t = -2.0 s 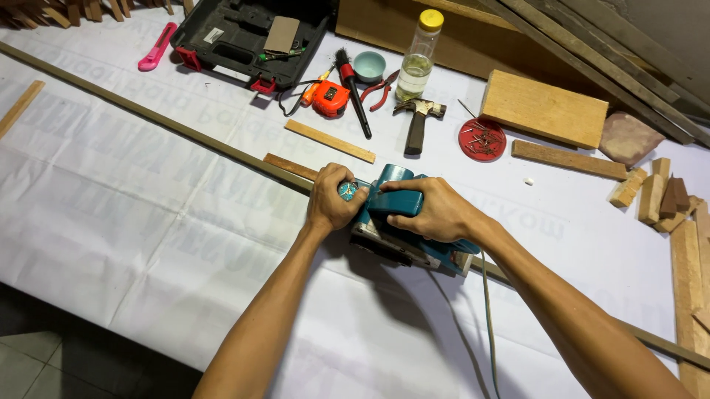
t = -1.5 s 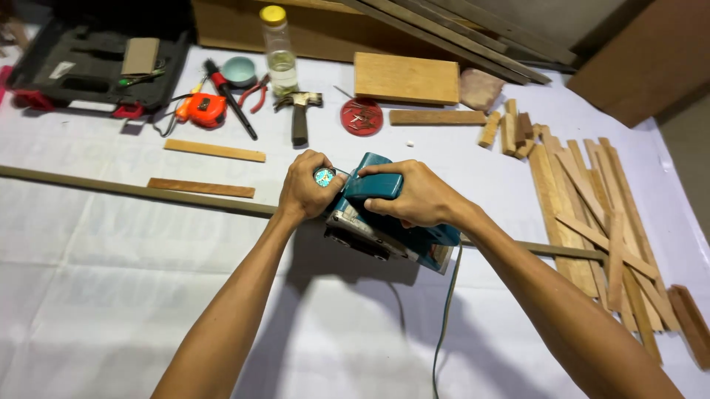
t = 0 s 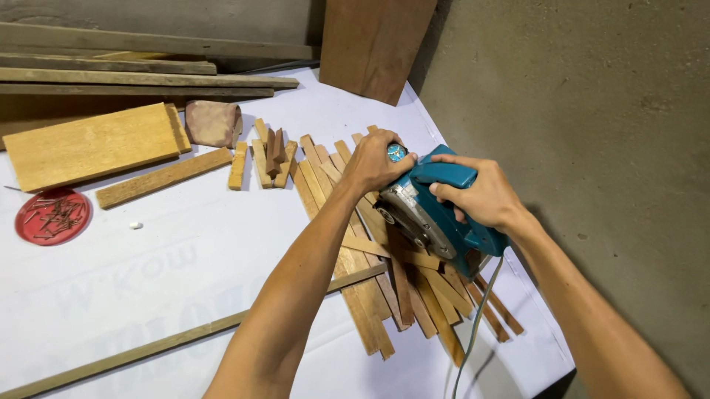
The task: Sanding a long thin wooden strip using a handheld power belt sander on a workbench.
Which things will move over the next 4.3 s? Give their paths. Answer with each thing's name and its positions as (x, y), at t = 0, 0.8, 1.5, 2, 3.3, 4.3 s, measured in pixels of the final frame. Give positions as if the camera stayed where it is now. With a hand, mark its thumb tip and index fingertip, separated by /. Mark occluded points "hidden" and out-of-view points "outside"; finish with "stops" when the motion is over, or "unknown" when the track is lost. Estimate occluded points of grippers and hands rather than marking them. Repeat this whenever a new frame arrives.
long thin dark wooden strip: (122, 359) (122, 359) (122, 359) (122, 359) outside outside
left hand: (412, 157)/(398, 151) (416, 161)/(414, 138) (291, 258)/(294, 234) (62, 383)/(64, 349) (13, 383)/(16, 378) (23, 389)/(14, 345)
right hand: (435, 192)/(430, 163) (451, 175)/(452, 157) (398, 218)/(405, 197) (167, 334)/(167, 312) (164, 333)/(167, 324) (171, 330)/(162, 306)

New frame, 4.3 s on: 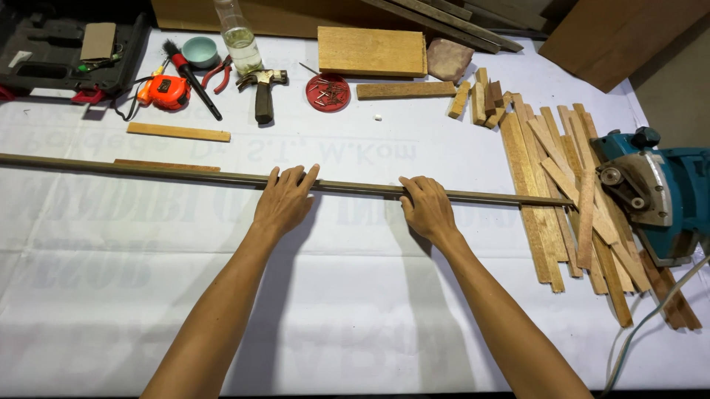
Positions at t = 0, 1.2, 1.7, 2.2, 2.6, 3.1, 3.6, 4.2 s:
teal handheld power sander: (657, 194) (657, 194) (669, 192) (650, 198) (664, 192) (648, 186) (527, 188) (512, 198)
left hand: (310, 198)/(317, 167) (537, 204)/(542, 190) (646, 147)/(649, 127) (676, 137)/(663, 119) (696, 129)/(684, 114) (659, 132)/(650, 109) (516, 177)/(489, 167) (506, 193)/(482, 183)
right hand: (404, 201)/(403, 181) (688, 224)/(704, 201) outside outside outside outside (581, 184)/(571, 171) (554, 198)/(549, 182)

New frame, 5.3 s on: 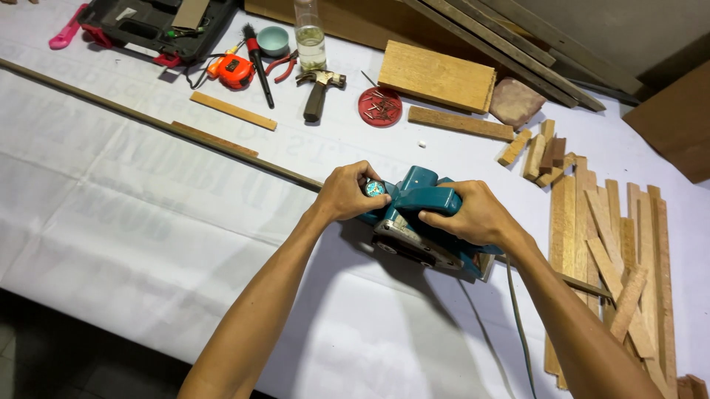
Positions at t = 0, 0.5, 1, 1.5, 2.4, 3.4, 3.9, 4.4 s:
teal handheld power sander: (422, 222) (341, 191) (295, 181) (298, 184) (226, 152) (301, 184) (441, 244) (517, 252)
left hand: (387, 200)/(374, 186) (309, 170)/(299, 158) (264, 154)/(257, 141) (272, 153)/(259, 145) (206, 121)/(197, 118) (289, 135)/(281, 126) (429, 190)/(416, 178) (477, 217)/(458, 209)
right hand: (425, 220)/(430, 205) (331, 186)/(343, 174) (275, 177)/(292, 164) (287, 184)/(277, 152) (215, 147)/(215, 120) (289, 177)/(295, 146) (440, 241)/(445, 203) (523, 265)/(514, 222)

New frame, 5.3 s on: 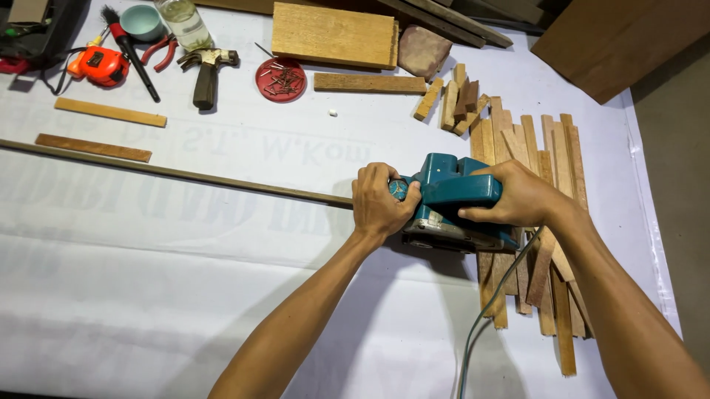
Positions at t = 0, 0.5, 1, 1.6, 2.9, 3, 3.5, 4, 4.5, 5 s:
teal handheld power sander: (453, 206) (428, 201) (386, 196) (327, 189) (170, 173) (159, 171) (86, 161) (50, 158) (60, 158) (178, 192)
left hand: (415, 186)/(396, 181) (391, 183)/(373, 178) (348, 176)/(330, 172) (291, 168)/(272, 167) (134, 148)/(121, 147) (127, 147)/(114, 145) (55, 134)/(44, 134) (15, 133)/(3, 130) (19, 119)/(3, 114) (150, 136)/(143, 129)
right hand: (464, 219)/(468, 198) (437, 213)/(442, 188) (394, 206)/(398, 183) (327, 197)/(330, 180) (151, 172)/(171, 157) (138, 170)/(156, 154) (54, 155)/(77, 142) (3, 154)/(27, 142) (9, 152)/(47, 138) (130, 184)/(167, 176)

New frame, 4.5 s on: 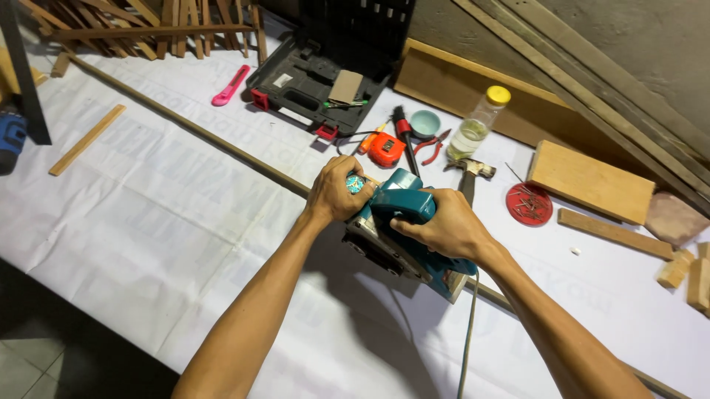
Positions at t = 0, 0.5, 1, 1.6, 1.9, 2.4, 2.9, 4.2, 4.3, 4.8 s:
teal handheld power sander: (402, 231) (517, 305) outside outside outside outside outside (597, 331) (582, 323) (503, 289)
left hand: (371, 186)/(356, 176) (487, 239)/(472, 226) (634, 326)/(613, 308) outside/(709, 369) outside outside/(706, 372) (703, 370)/(676, 357) (547, 289)/(525, 282) (532, 282)/(512, 275) (463, 251)/(445, 245)
right hand: (396, 225)/(409, 216) (518, 300)/(528, 293) outside outside outside outside outside (613, 344)/(606, 325) (596, 335)/(590, 317) (510, 295)/(510, 278)

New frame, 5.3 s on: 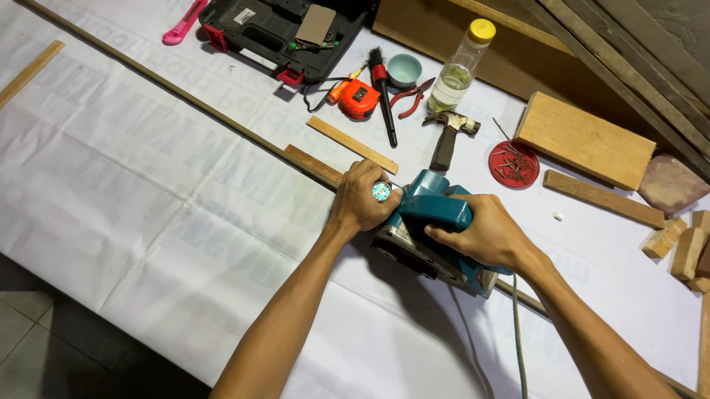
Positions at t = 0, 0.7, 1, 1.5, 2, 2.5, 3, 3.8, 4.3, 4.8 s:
teal handheld power sander: (433, 231) (363, 199) (345, 188) (358, 200) (490, 288) outside outside outside outside outside
left hand: (398, 192)/(382, 187) (335, 164)/(321, 158) (316, 152)/(303, 147) (326, 153)/(314, 146) (461, 208)/(444, 194) (675, 337)/(648, 309) outside outside (511, 370)/(513, 345) (390, 248)/(398, 230)
right hand: (431, 235)/(439, 218) (356, 198)/(369, 188) (332, 188)/(344, 177) (347, 196)/(364, 189) (487, 280)/(495, 267) outside outside outside outside (482, 278)/(490, 263)

